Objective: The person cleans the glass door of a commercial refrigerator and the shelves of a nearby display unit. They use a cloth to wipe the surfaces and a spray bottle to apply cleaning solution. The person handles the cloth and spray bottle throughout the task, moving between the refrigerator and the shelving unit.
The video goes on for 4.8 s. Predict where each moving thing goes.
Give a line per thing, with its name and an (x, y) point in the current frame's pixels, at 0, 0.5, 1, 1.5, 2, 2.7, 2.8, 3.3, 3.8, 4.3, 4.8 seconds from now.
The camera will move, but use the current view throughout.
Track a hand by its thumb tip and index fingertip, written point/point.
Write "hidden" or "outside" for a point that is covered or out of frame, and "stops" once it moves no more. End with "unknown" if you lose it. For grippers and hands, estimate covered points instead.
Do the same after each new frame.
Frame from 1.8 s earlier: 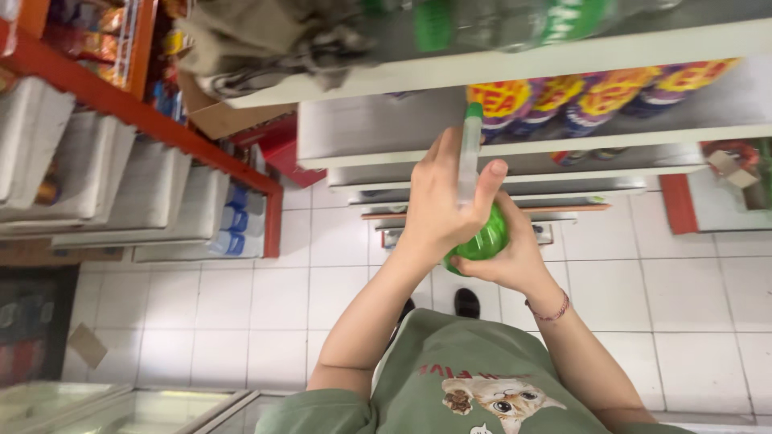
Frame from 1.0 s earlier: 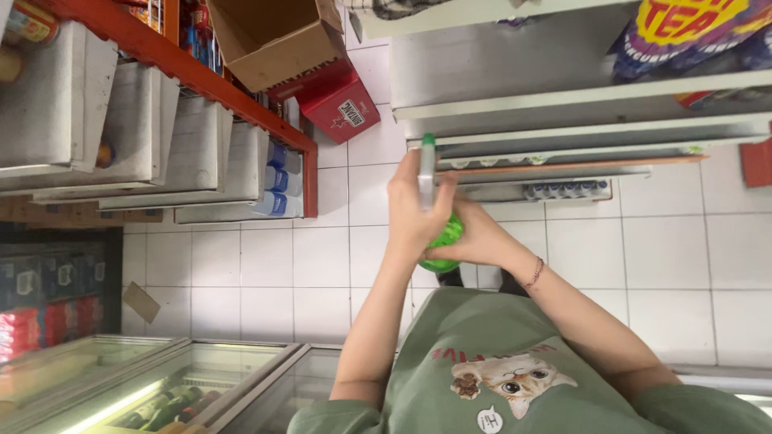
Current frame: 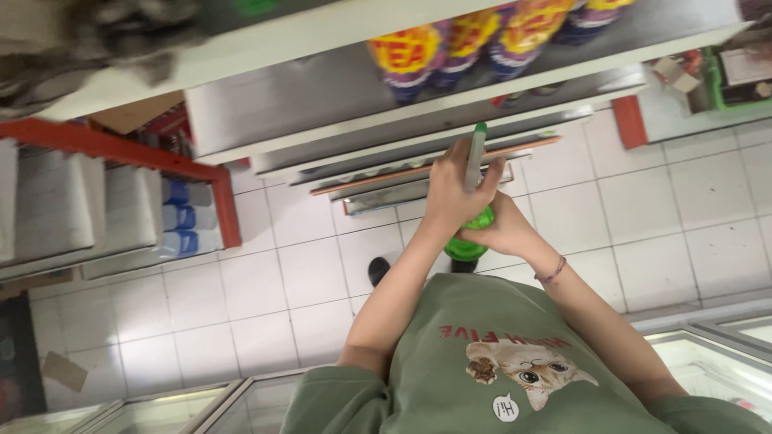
green spray bottle: (470, 215) (590, 186) (569, 200) (469, 217) (352, 245) (280, 233) (288, 221) (301, 163) stops
olive-brown cloth: (30, 30) (30, 30) (30, 30) (30, 30) (30, 30) (30, 30) (30, 30) (30, 30) (30, 30) (30, 30) outside
left hand: (501, 161)/(484, 144) (636, 133)/(621, 121) (599, 149)/(585, 143) (478, 166)/(468, 162) (337, 198)/(333, 201) (255, 265)/(241, 226) (255, 254)/(251, 228) (293, 196)/(295, 185) (303, 196)/(318, 201) (65, 169)/outside outside
right hand: (461, 236)/(465, 202) (563, 205)/(571, 174) (550, 213)/(555, 184) (460, 235)/(459, 199) (355, 265)/(349, 230) (315, 254)/(281, 229) (317, 243)/(277, 222) (327, 215)/(314, 191) (306, 218)/(296, 202) (209, 150)/(159, 119) (183, 112)/(115, 51)

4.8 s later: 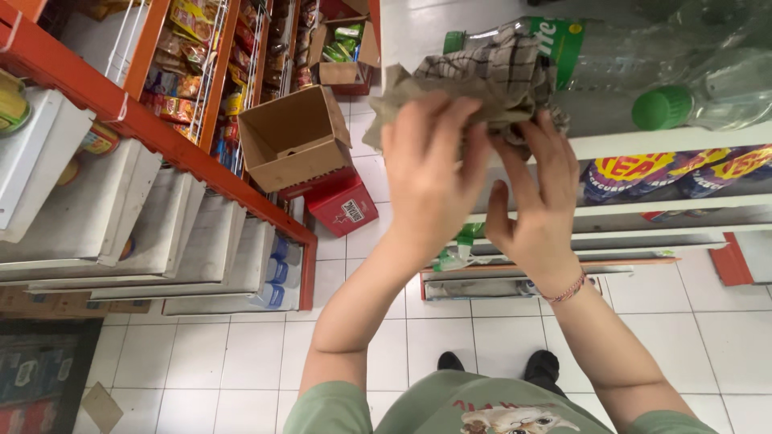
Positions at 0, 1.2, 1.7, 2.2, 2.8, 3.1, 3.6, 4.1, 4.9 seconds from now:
olive-brown cloth: (440, 106) (501, 245) (460, 176) outside outside outside outside outside outside
left hand: (475, 126)/(469, 99) (415, 266)/(449, 215) (404, 198)/(429, 163) outside outside outside unknown
right hand: (507, 185)/(501, 142) (511, 209)/(484, 199) (559, 154)/(538, 140) outside outside outside unknown

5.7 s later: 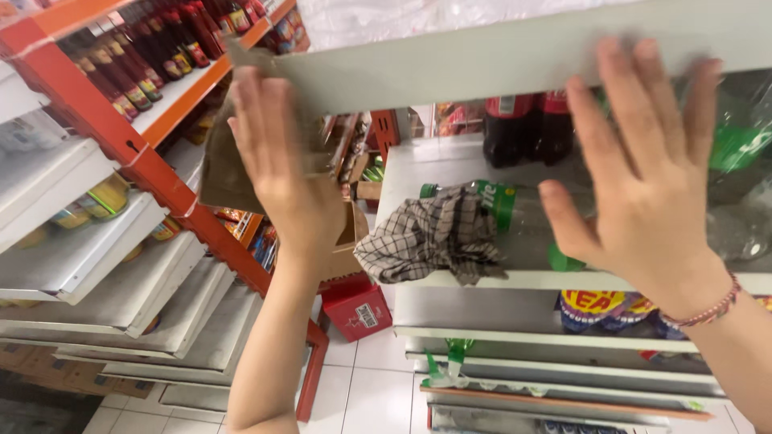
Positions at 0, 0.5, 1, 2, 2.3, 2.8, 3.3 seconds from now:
olive-brown cloth: (259, 139) (322, 333) (479, 309) (755, 317) outside outside (738, 375)
left hand: (294, 145)/(277, 92) (300, 342)/(293, 313) (518, 314)/(506, 291) outside outside outside (766, 401)/outside
right hand: (549, 178)/(576, 82) (575, 304)/(587, 244) (600, 365)/(612, 320) outside outside outside outside

